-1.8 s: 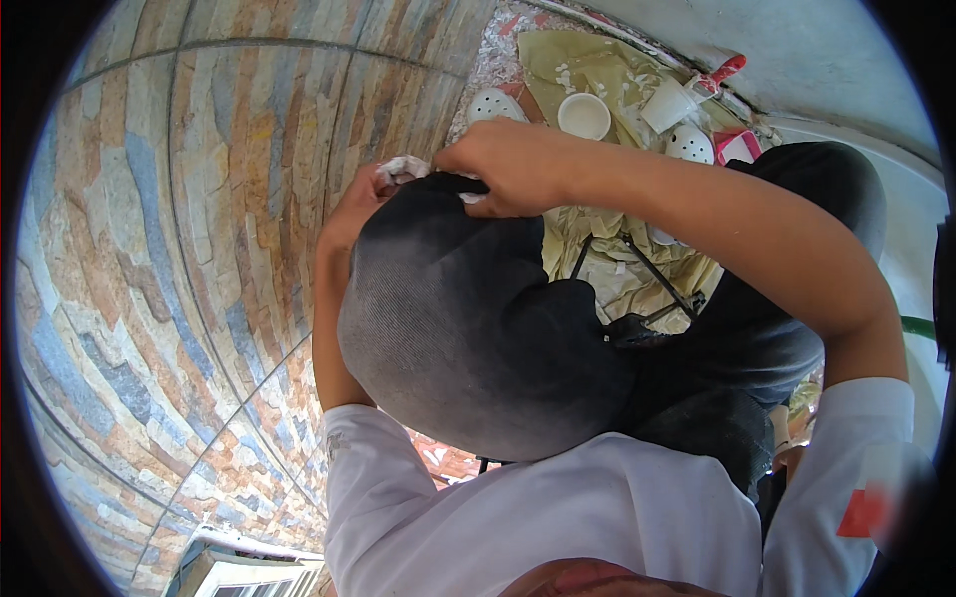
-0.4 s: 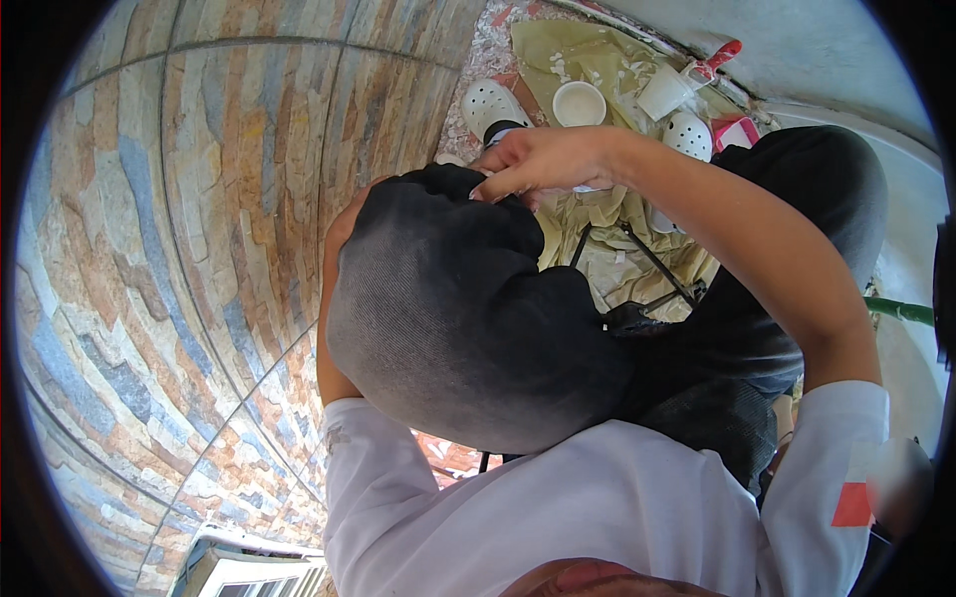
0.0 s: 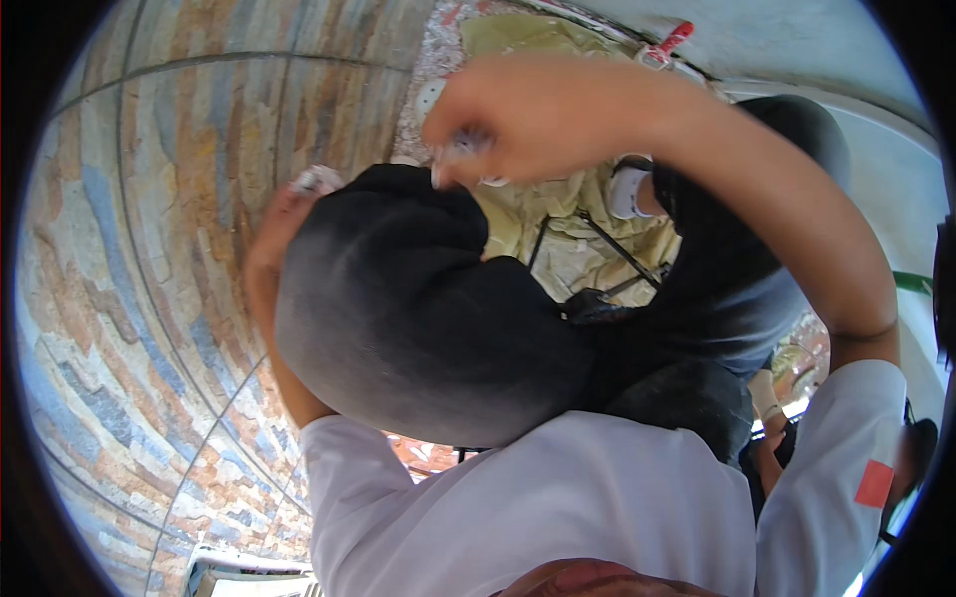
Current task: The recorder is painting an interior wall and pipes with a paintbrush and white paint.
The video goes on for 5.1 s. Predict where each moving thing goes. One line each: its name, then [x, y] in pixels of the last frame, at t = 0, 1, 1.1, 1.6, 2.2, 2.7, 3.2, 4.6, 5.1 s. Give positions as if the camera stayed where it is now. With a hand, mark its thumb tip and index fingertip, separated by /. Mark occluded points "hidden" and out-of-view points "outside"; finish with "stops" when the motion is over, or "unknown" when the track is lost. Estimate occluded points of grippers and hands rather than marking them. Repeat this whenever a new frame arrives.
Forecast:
left hand: [316, 179]/[325, 183] [650, 106]/[647, 121] [622, 120]/[628, 131] [655, 174]/[661, 185] [608, 132]/[621, 141] [625, 105]/[637, 120] [699, 158]/[694, 162] [691, 155]/[693, 152] [600, 53]/[593, 71]
right hand: [461, 161]/[469, 141] [553, 33]/[542, 46] [617, 62]/[607, 73] [722, 153]/[701, 152] [727, 180]/[710, 170] [676, 143]/[656, 144] [731, 143]/[711, 146] [835, 157]/[816, 152] [875, 138]/[856, 124]

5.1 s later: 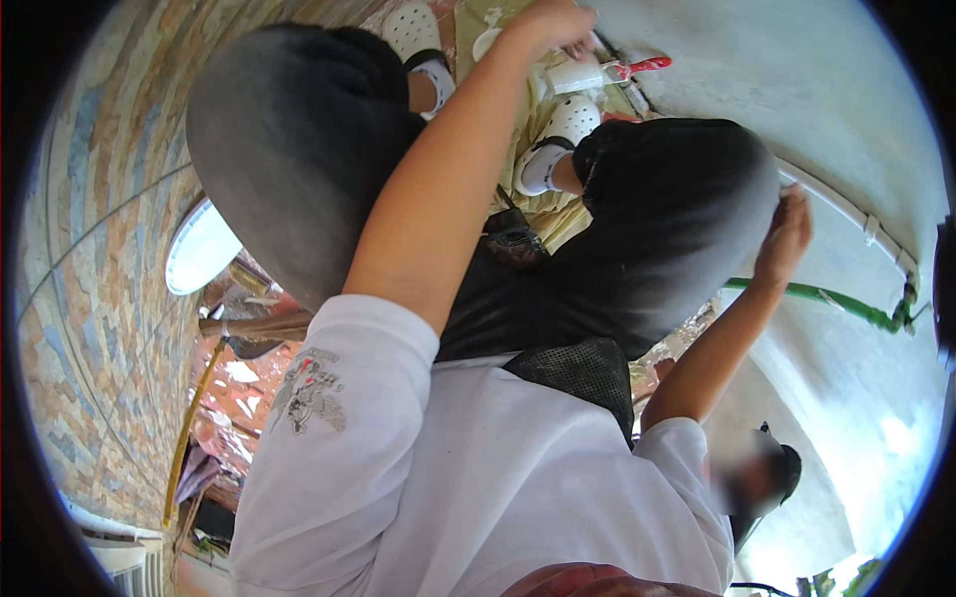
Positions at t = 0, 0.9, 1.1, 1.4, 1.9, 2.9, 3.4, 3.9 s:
red-handled paintbrush: [627, 69] [627, 69] [627, 69] [627, 69] [627, 69] [627, 69] [629, 73] [649, 20]
left hand: [609, 39]/[587, 52] outside outside outside outside unknown
right hand: [798, 191]/[786, 178] outside outside outside [653, 74]/[654, 73] [644, 61]/[643, 57] [643, 64]/[647, 64] [679, 18]/[684, 19]

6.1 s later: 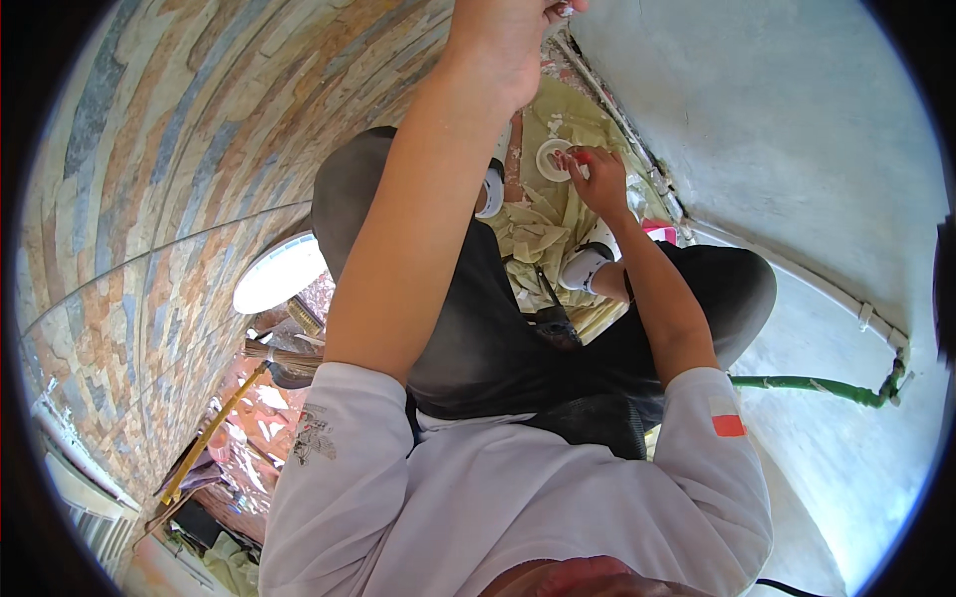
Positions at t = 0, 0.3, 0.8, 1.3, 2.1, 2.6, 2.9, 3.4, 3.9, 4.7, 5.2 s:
red-handled paintbrush: [572, 158] [585, 153] [586, 154] [583, 158] [588, 157] [609, 161] [619, 167] stops
right hand: [569, 159]/[575, 155] [585, 149]/[590, 147] [598, 143]/[600, 151] [588, 150]/[590, 159] [597, 147]/[597, 149] [633, 153]/[623, 161] [639, 163]/[630, 171] [628, 159]/[616, 168] [635, 160]/[624, 169] [638, 167]/[625, 176] [635, 161]/[623, 167]

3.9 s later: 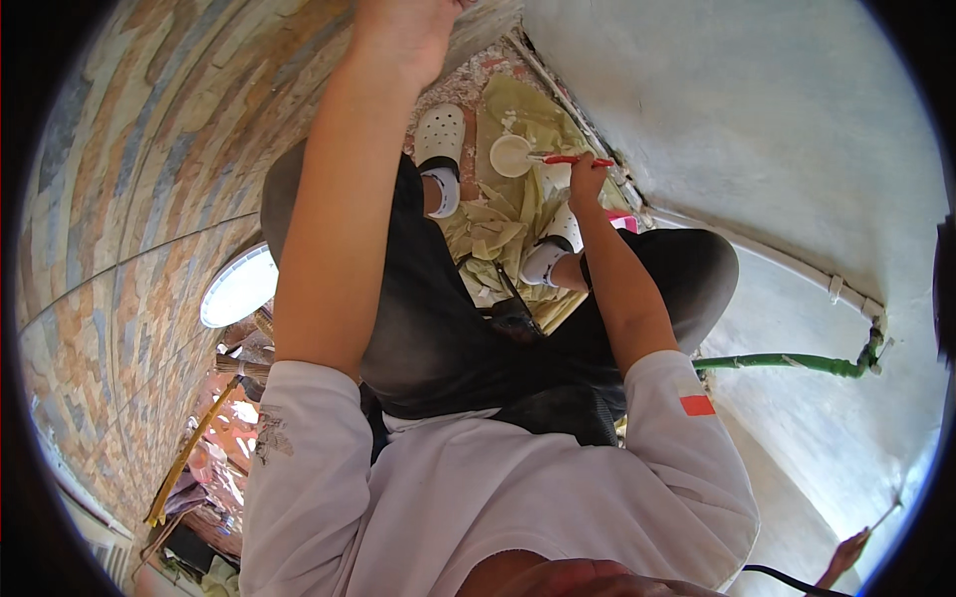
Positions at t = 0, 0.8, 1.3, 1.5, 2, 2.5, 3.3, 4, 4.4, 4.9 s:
red-handled paintbrush: [565, 160] [560, 164] [564, 161] [563, 159] [714, 108] [831, 121] [859, 107] [826, 131] hidden [684, 88]
left hand: outside outside outside outside outside outside outside outside/[501, 2] outside/[516, 6] outside/[518, 13]
right hand: [583, 151]/[574, 161] [587, 158]/[575, 168] [584, 152]/[572, 160] [587, 154]/[575, 161] [778, 136]/[756, 129] [801, 140]/[816, 129] [842, 146]/[852, 142] [805, 158]/[814, 148] [907, 154]/[909, 149] [682, 108]/[685, 94]

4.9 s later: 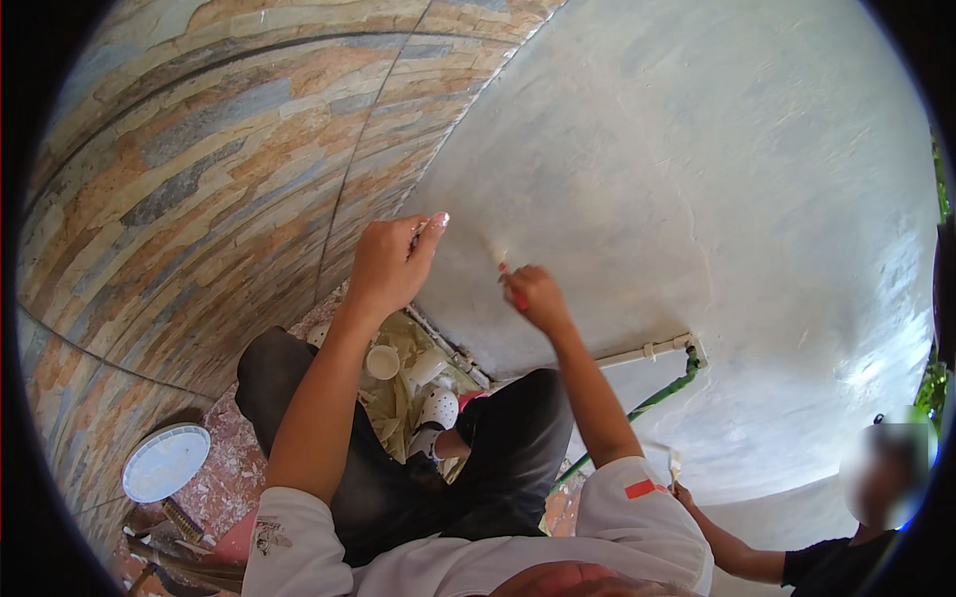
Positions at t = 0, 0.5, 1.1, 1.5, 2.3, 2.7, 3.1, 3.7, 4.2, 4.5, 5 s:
red-handled paintbrush: [506, 276] [525, 273] [460, 282] [475, 276] [469, 283] [485, 244] [442, 317] [509, 283] [584, 192] [473, 247] [508, 162]
left hand: [442, 216]/[421, 250] [449, 216]/[427, 237] [436, 240]/[408, 251] [433, 243]/[400, 260] [444, 245]/[403, 266] [427, 263]/[407, 261] [434, 281]/[407, 282] [422, 281]/[404, 286] [437, 257]/[440, 254] [431, 271]/[431, 268] [422, 303]/[422, 298]
right hand: [507, 289]/[508, 279] [523, 292]/[524, 285] [459, 296]/[458, 286] [477, 290]/[479, 281] [465, 300]/[464, 292] [473, 268]/[471, 256] [445, 313]/[444, 305] [512, 297]/[513, 288] [568, 214]/[570, 204] [481, 261]/[478, 251] [504, 174]/[504, 184]

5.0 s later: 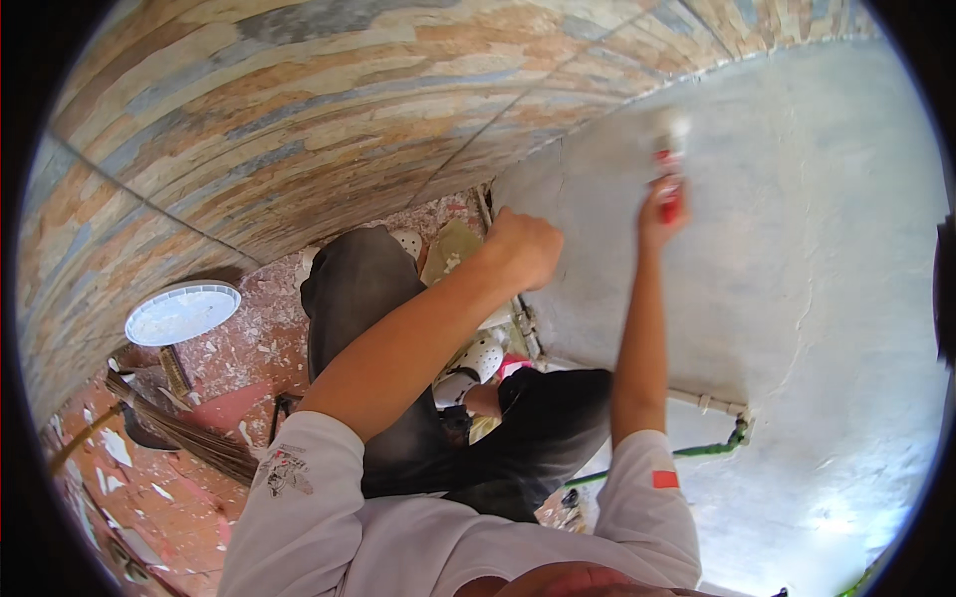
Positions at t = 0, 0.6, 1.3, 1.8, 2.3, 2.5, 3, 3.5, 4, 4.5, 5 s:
red-handled paintbrush: [669, 167] [691, 147] [617, 156] [730, 118] [651, 149] [658, 147] [588, 226] [690, 354] [674, 400] [635, 389] [616, 397]
left hand: [535, 267]/[535, 261] [546, 283]/[549, 279] [539, 286]/[537, 280] [525, 282]/[526, 276] [518, 282]/[511, 273] [523, 285]/[519, 277] [532, 261]/[528, 248] [581, 181]/[577, 179] [543, 127]/[537, 136] [536, 129]/[531, 137] [546, 133]/[512, 156]
right hand: [661, 177]/[655, 186] [668, 161]/[671, 151] [610, 176]/[613, 170] [727, 126]/[722, 130] [643, 158]/[646, 151] [635, 166]/[642, 151] [591, 230]/[587, 227] [696, 383]/[689, 376] [669, 410]/[669, 405] [614, 392]/[623, 392] [602, 399]/[609, 398]

